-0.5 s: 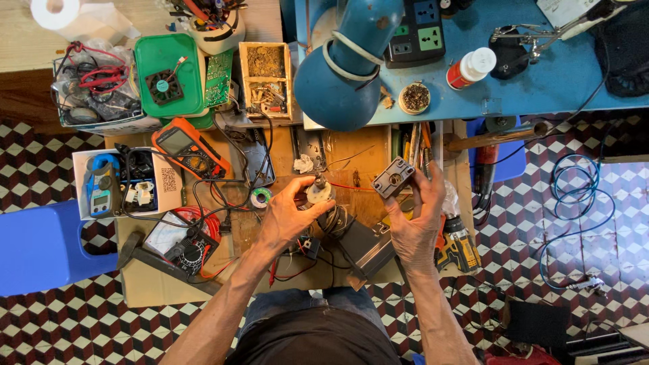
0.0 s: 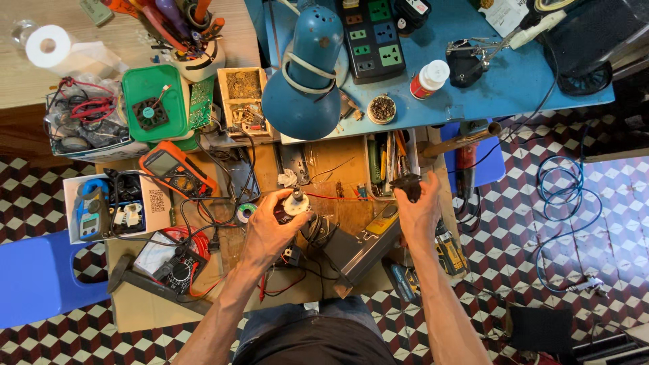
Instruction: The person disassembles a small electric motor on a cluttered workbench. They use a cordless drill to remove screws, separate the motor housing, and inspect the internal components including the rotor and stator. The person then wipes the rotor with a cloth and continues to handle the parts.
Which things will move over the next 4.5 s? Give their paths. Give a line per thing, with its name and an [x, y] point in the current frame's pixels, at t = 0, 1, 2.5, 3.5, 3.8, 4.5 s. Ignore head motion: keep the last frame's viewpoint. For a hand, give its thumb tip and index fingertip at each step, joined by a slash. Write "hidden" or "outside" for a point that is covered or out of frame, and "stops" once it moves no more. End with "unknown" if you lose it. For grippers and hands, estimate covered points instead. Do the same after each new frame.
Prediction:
small round motor with white end: [295, 204] [251, 209] [316, 210] [336, 238] [330, 228] [321, 233]
crumpled white cloth: [287, 177] [287, 177] [287, 177] [300, 177] [302, 175] [311, 207]
left hand: [308, 215]/[291, 192] [267, 215]/[241, 198] [314, 233]/[303, 192] [298, 186]/[293, 185] [296, 193]/[294, 191] [289, 217]/[295, 217]
right hand: [396, 191]/[431, 172] [316, 164]/[315, 130] [315, 217]/[322, 196] [342, 240]/[344, 225] [343, 227]/[337, 213] [338, 225]/[320, 215]

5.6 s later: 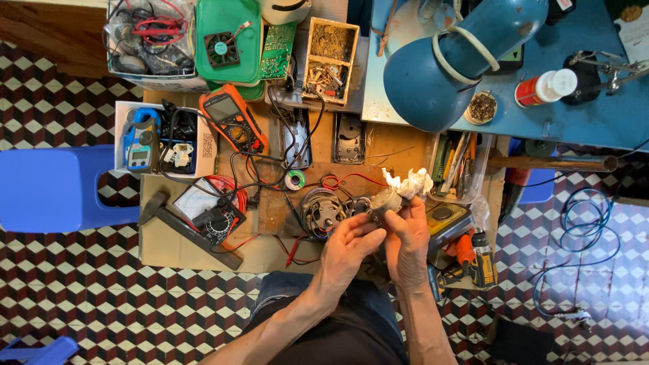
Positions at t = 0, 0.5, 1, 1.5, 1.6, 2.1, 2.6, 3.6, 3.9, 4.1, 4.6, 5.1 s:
small round motor with white end: [384, 203] [376, 207] [367, 207] [363, 216] [362, 216] [358, 221] [361, 218] [352, 219] [352, 222] [348, 225] [342, 224] [351, 221]
crumpled white cloth: [410, 182] [402, 184] [392, 183] [385, 194] [377, 203] [362, 193] [365, 198] [366, 207] [367, 204] [357, 209] [347, 207] [356, 211]
left hand: [379, 232]/[372, 212] [384, 223]/[369, 200] [380, 221]/[355, 204] [375, 234]/[354, 208] [375, 237]/[356, 208] [373, 238]/[358, 211] [372, 234]/[353, 206] [370, 232]/[352, 202] [369, 231]/[349, 201] [369, 229]/[335, 198] [362, 229]/[324, 189] [363, 231]/[353, 196]
right hand: [392, 215]/[401, 189] [406, 202]/[397, 198] [394, 202]/[389, 199] [391, 211]/[387, 201] [384, 220]/[381, 211] [368, 206]/[367, 209] [372, 210]/[369, 199] [370, 215]/[367, 208] [373, 216]/[371, 195] [367, 228]/[360, 209] [359, 217]/[354, 208] [366, 223]/[360, 214]

